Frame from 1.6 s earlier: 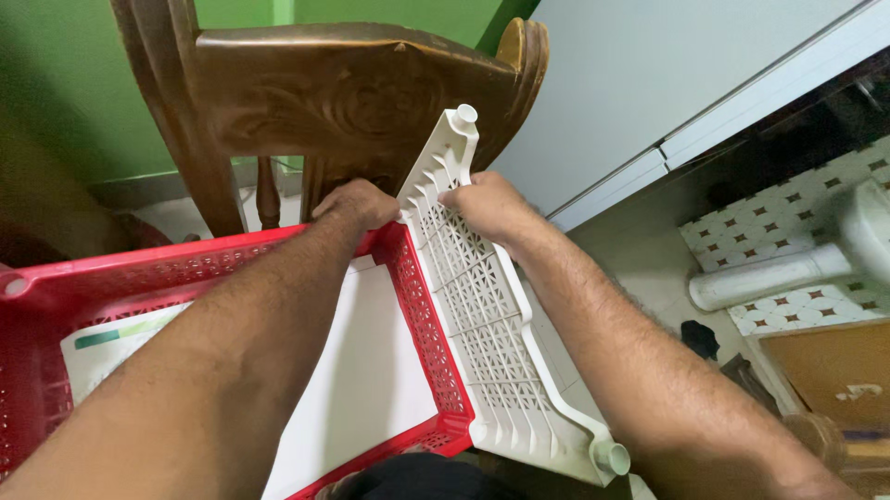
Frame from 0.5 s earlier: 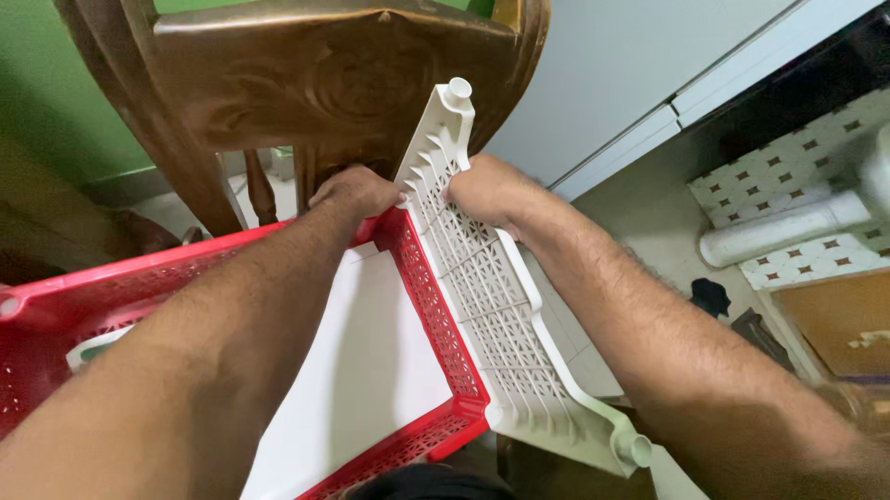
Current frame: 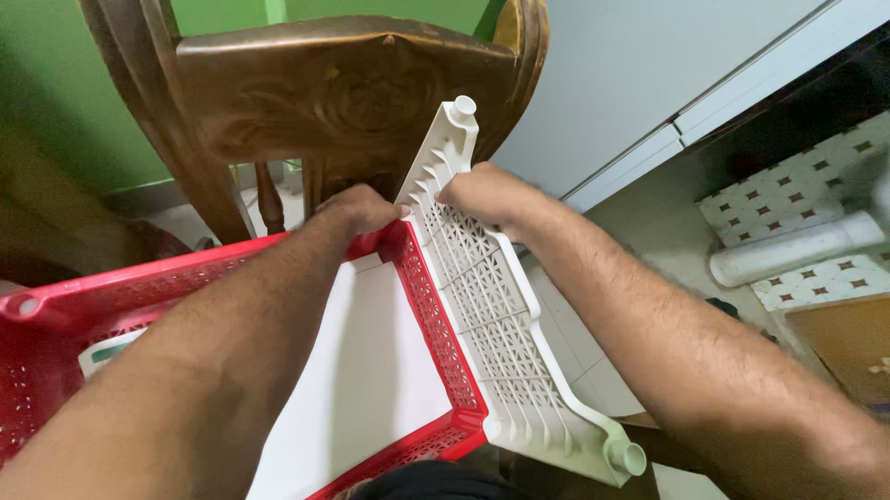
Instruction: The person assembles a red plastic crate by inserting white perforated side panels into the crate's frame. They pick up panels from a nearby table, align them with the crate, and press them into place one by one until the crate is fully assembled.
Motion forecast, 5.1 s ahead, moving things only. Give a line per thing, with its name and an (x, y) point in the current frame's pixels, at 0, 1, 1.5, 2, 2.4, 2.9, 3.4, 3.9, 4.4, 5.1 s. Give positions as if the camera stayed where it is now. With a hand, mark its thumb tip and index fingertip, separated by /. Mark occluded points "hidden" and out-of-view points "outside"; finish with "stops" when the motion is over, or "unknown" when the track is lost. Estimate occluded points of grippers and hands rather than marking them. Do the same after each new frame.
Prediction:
white perforated side panel: (489, 303) (471, 278) (483, 283) (482, 292) (486, 296) (484, 290) stops
left hand: (409, 212)/(377, 215) (395, 209)/(377, 220) (405, 206)/(376, 216) (396, 207)/(393, 201) (397, 212)/(394, 206) stops
right hand: (443, 196)/(442, 200) (437, 183)/(430, 182) (430, 181)/(429, 184) (401, 28)/outside (414, 66)/outside (430, 148)/(439, 155) (491, 97)/(510, 134) (535, 111)/(563, 117) (564, 89)/(596, 93) (473, 152)/(507, 153)

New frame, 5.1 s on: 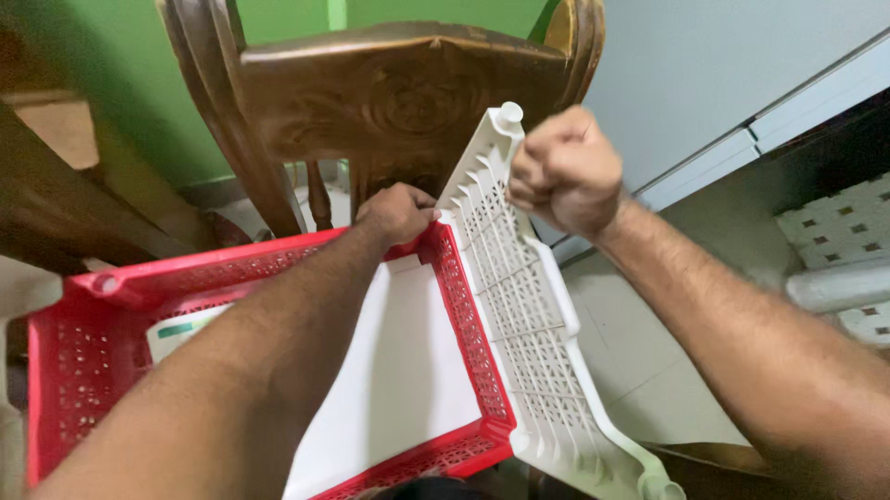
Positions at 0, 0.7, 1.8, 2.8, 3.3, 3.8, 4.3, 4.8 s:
white perforated side panel: (520, 303) (520, 303) (524, 311) (521, 266) (538, 286) (539, 289) (535, 297) (536, 329)
left hand: (439, 216)/(435, 211) (438, 217)/(429, 217) (452, 218)/(414, 215) (489, 365)/(481, 354) (517, 414)/(506, 404) (532, 413)/(491, 397) (529, 422)/(502, 416) (499, 421)/(494, 436)
right hand: (528, 171)/(563, 175) (594, 127)/(630, 119) (499, 213)/(495, 208) (556, 306)/(539, 300) (553, 420)/(539, 394) (527, 413)/(532, 406) (525, 431)/(534, 419) (585, 385)/(520, 383)

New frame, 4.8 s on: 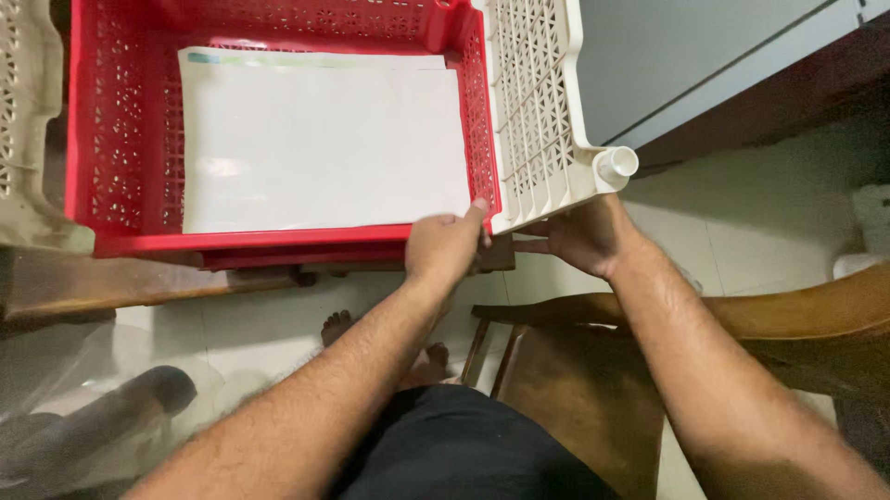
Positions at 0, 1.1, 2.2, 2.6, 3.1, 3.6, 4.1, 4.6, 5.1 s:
white perforated side panel: (535, 100) (534, 69) (504, 75) (504, 75) (504, 75) (504, 75) (504, 75) (512, 82) (505, 83)
left hand: (483, 208)/(477, 236) (492, 204)/(467, 218) (492, 280)/(466, 205) (469, 256)/(469, 216) (467, 244)/(465, 219) (465, 246)/(465, 219) (494, 122)/(482, 113) outside (793, 67)/(726, 51)
right hand: (572, 151)/(510, 170) (556, 108)/(497, 128) outside outside outside (601, 8)/(639, 14) outside (552, 157)/(581, 102) (527, 210)/(534, 191)

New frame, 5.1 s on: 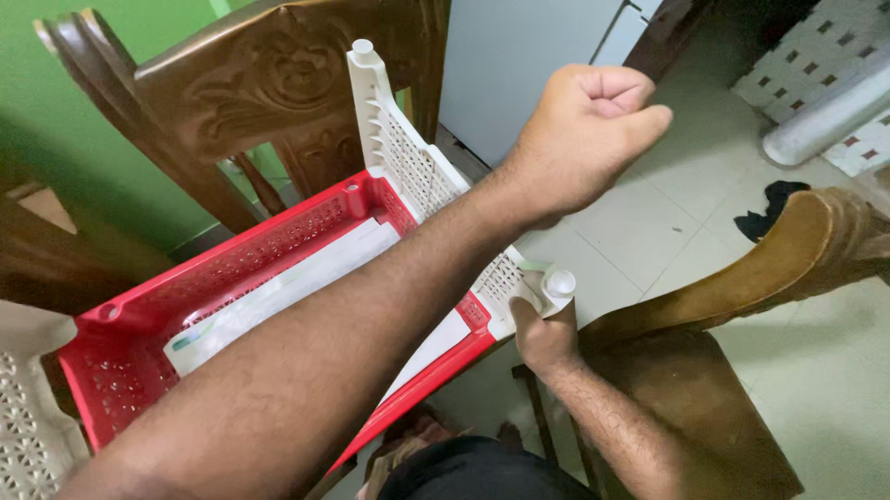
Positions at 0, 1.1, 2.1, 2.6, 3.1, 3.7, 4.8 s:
white perforated side panel: (442, 201) (442, 202) (459, 210) (446, 199) (432, 195) (443, 220) (453, 218)
left hand: (644, 136)/(588, 149) (605, 155)/(547, 179) (418, 146)/(410, 113) (405, 162)/(416, 141) (404, 162)/(408, 146) (389, 164)/(410, 104) (487, 303)/(464, 309)
right hand: (515, 302)/(512, 281) (518, 299)/(508, 278) (434, 182)/(434, 191) (472, 231)/(461, 231) (470, 241)/(477, 241) (507, 227)/(484, 241) (492, 307)/(476, 312)

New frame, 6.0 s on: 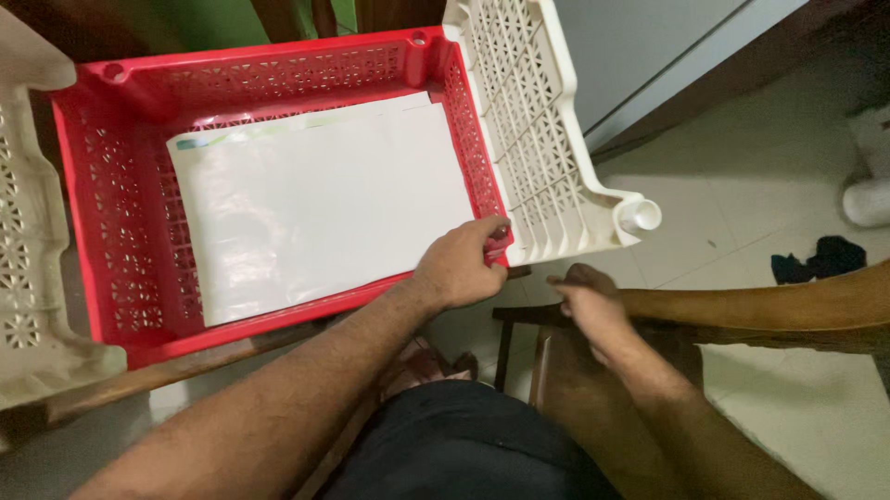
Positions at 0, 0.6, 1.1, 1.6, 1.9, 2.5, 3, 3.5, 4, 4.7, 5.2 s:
white perforated side panel: (531, 125) (531, 125) (531, 125) (531, 125) (531, 125) (531, 125) (531, 125) (531, 125) (531, 125) (561, 108) (521, 129)
left hand: (500, 266)/(504, 222) (529, 258)/(498, 242) (535, 262)/(497, 243) (543, 266)/(500, 245) (541, 266)/(498, 244) (538, 271)/(495, 253) (531, 275)/(492, 256) (536, 275)/(496, 255) (528, 255)/(524, 241) (512, 258)/(519, 243) (497, 262)/(498, 252)
right hand: (550, 271)/(561, 288) (625, 46)/(674, 21) (589, 61)/(619, 16) (612, 10)/outside (593, 63)/(631, 21) outside outside outside (592, 68)/(581, 89) (530, 254)/(530, 231) (502, 260)/(509, 245)

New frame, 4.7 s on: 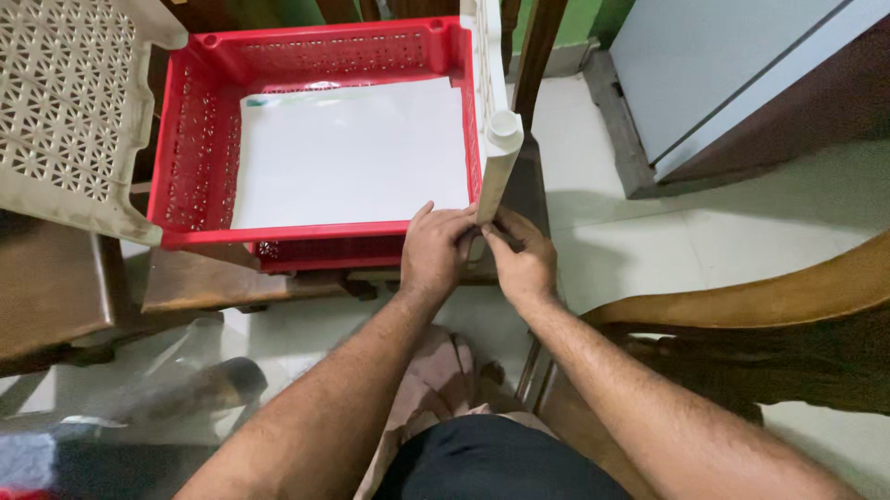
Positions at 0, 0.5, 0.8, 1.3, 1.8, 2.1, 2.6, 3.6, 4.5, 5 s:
white perforated side panel: (488, 83) (469, 104) (469, 96) (466, 78) (461, 72) (451, 79) (442, 100) (445, 102) (505, 64) (505, 64)
left hand: (473, 230)/(480, 216) (458, 231)/(459, 222) (451, 230)/(445, 212) (449, 229)/(455, 221) (446, 229)/(447, 226) (447, 232)/(446, 227) (457, 244)/(439, 224) (464, 247)/(443, 237) (446, 276)/(422, 252) (244, 344)/(253, 338)
right hand: (488, 227)/(492, 207) (469, 233)/(479, 222) (459, 233)/(475, 207) (456, 225)/(471, 195) (460, 229)/(466, 203) (462, 149)/(452, 151) (447, 149)/(442, 157) (465, 114)/(450, 110) (473, 261)/(473, 251) (291, 330)/(300, 317)

